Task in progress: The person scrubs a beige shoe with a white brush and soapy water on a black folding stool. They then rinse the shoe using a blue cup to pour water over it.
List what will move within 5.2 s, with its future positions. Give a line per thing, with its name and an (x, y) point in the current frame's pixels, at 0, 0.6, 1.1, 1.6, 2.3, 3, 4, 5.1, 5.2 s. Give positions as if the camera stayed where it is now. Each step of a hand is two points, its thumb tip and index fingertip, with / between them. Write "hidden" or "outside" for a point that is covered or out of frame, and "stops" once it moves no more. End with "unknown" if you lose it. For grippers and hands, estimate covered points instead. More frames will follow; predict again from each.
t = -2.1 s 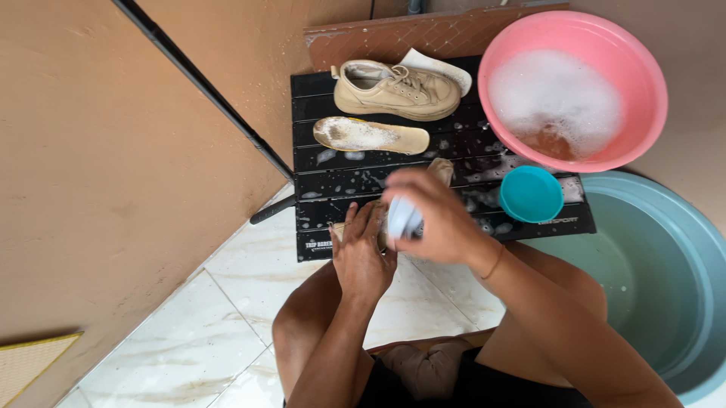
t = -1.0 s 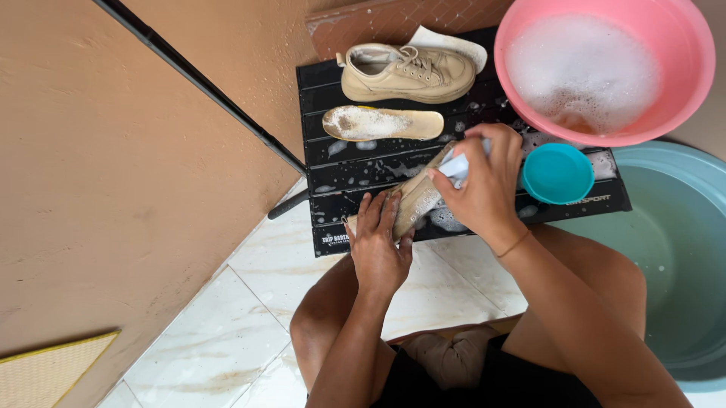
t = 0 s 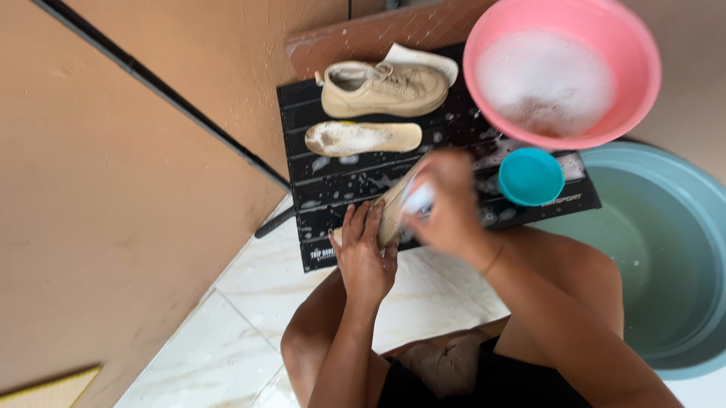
white scrub brush: (417, 198) (425, 191) (417, 201) (400, 239) (406, 228) (416, 209) (418, 186) (408, 201) (392, 238)
left hand: (394, 247)/(382, 206) (392, 247)/(381, 204) (391, 247)/(381, 204) (391, 253)/(383, 204) (391, 251)/(381, 206) (392, 246)/(381, 203) (394, 248)/(360, 202) (393, 249)/(367, 207) (393, 256)/(368, 207)
right hand: (398, 208)/(417, 184) (410, 198)/(424, 187) (402, 214)/(412, 198) (388, 259)/(394, 241) (392, 246)/(402, 231) (404, 227)/(414, 210) (410, 199)/(411, 180) (396, 211)/(401, 193) (385, 257)/(384, 245)

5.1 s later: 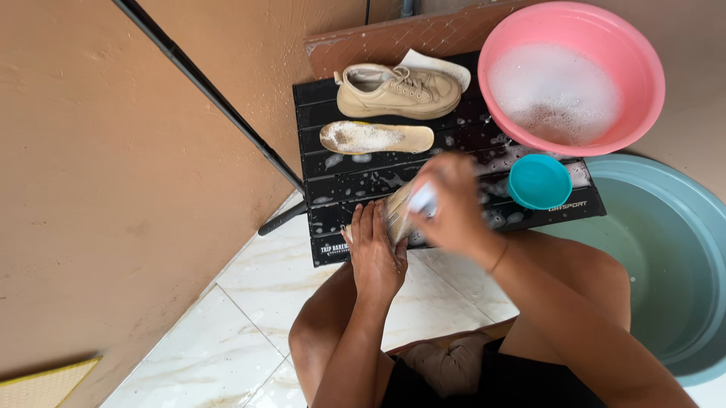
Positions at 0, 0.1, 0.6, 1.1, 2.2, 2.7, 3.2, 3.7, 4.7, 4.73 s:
beige lace-up shoe: (399, 206) (405, 197) (408, 204) (400, 202) (412, 202) (407, 218) (409, 222) (408, 221) (397, 235) (398, 234)
white scrub brush: (423, 199) (406, 235) (445, 171) (414, 218) (458, 146) (459, 167) (462, 169) (462, 169) (445, 183) (445, 182)
left hand: (404, 247)/(380, 204) (404, 255)/(381, 205) (406, 245)/(383, 205) (403, 247)/(383, 206) (404, 245)/(390, 210) (384, 262)/(390, 231) (388, 260)/(376, 224) (391, 261)/(359, 221) (386, 256)/(368, 243) (384, 254)/(368, 242)
right hand: (410, 209)/(417, 191) (398, 254)/(398, 242) (433, 184)/(444, 164) (401, 232)/(403, 209) (436, 156)/(457, 127) (466, 151)/(463, 143) (471, 157)/(469, 148) (466, 162)/(471, 149) (422, 193)/(449, 160) (422, 193)/(449, 160)

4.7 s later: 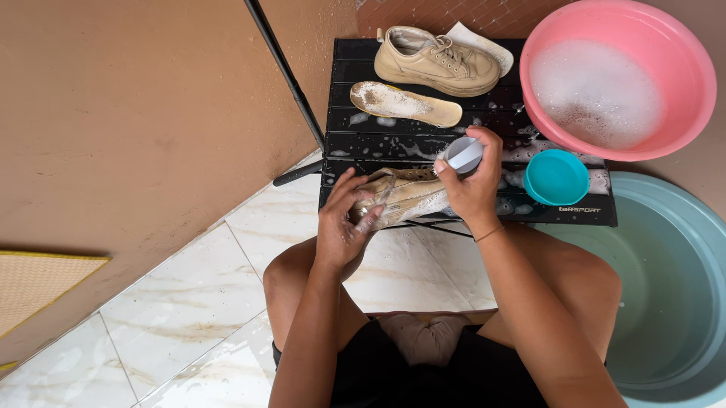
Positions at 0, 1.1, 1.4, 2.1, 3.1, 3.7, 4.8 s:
beige lace-up shoe: (405, 195) (403, 193) (409, 190) (408, 188) (411, 193) (414, 182) (417, 188)
white scrub brush: (463, 155) (429, 199) (445, 187) (444, 172) (454, 178) (426, 205) (450, 187)
left hand: (387, 211)/(375, 197) (403, 220)/(404, 186) (402, 219)/(404, 186) (395, 219)/(395, 184) (407, 219)/(404, 193) (407, 217)/(403, 198) (405, 217)/(399, 192)
right hand: (437, 161)/(471, 133) (405, 222)/(415, 184) (417, 203)/(440, 162) (437, 189)/(441, 134) (448, 189)/(442, 157) (418, 220)/(409, 197) (442, 197)/(447, 164)

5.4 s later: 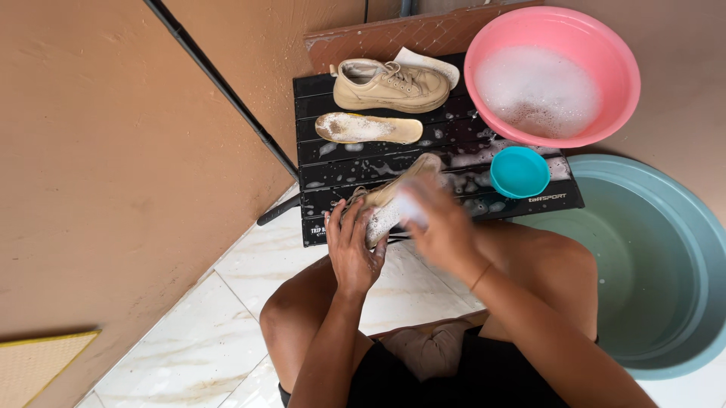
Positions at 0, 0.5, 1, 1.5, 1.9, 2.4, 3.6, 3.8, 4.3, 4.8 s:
white scrub brush: (411, 206) (428, 189) (396, 218) (390, 224) (444, 167) (438, 162) (430, 167) (411, 198) (442, 157) (432, 151)
left hand: (385, 232)/(373, 211) (387, 235)/(374, 212) (389, 236)/(375, 210) (391, 239)/(374, 209) (372, 239)/(363, 214) (377, 235)/(367, 213) (378, 234)/(369, 216) (379, 233)/(369, 214) (383, 235)/(370, 212) (384, 237)/(371, 215)
right hand: (406, 220)/(397, 189) (421, 197)/(420, 165) (402, 226)/(385, 200) (390, 237)/(374, 208) (436, 177)/(440, 143) (448, 174)/(425, 143) (413, 174)/(427, 152) (390, 207)/(398, 183) (426, 158)/(442, 144) (415, 154)/(428, 136)

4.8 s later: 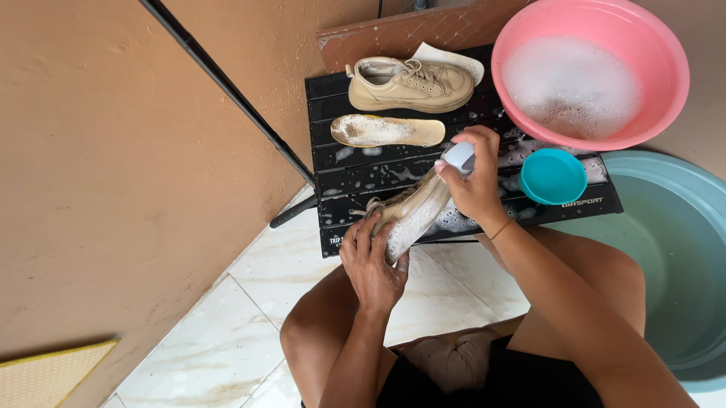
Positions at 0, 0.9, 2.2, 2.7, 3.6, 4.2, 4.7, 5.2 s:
white scrub brush: (458, 159) (463, 171) (443, 189) (408, 246) (404, 259) (417, 247) (414, 249) (442, 202)
right hand: (440, 162)/(455, 142) (442, 175)/(450, 161) (428, 198)/(433, 177) (402, 260)/(391, 244) (395, 276)/(387, 264) (405, 257)/(403, 243) (403, 259)/(402, 247) (422, 207)/(433, 193)

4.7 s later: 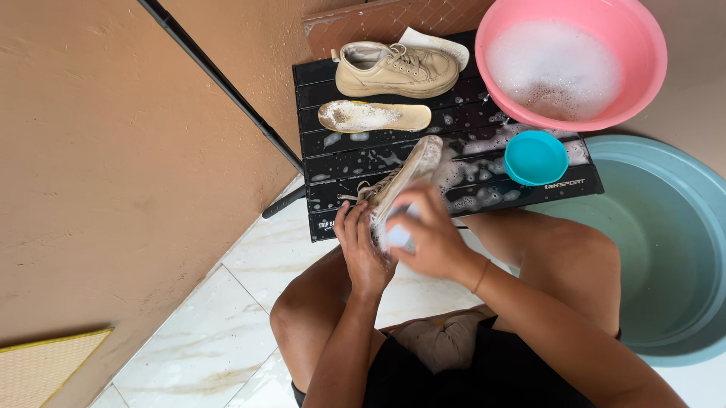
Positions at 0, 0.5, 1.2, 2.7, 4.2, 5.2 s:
beige lace-up shoe: (403, 185) (394, 193) (395, 187) (405, 179) (396, 185) (389, 192)
white scrub brush: (399, 231) (426, 184) (400, 230) (400, 219) (402, 211) (411, 198)
left hand: (393, 231)/(375, 210) (394, 228)/(374, 208) (396, 235)/(372, 205) (401, 232)/(379, 209) (398, 232)/(380, 208) (394, 229)/(361, 199)
right hand: (389, 241)/(387, 229) (407, 190)/(416, 175) (390, 243)/(381, 229) (391, 235)/(382, 219) (395, 222)/(391, 205) (400, 208)/(399, 193)

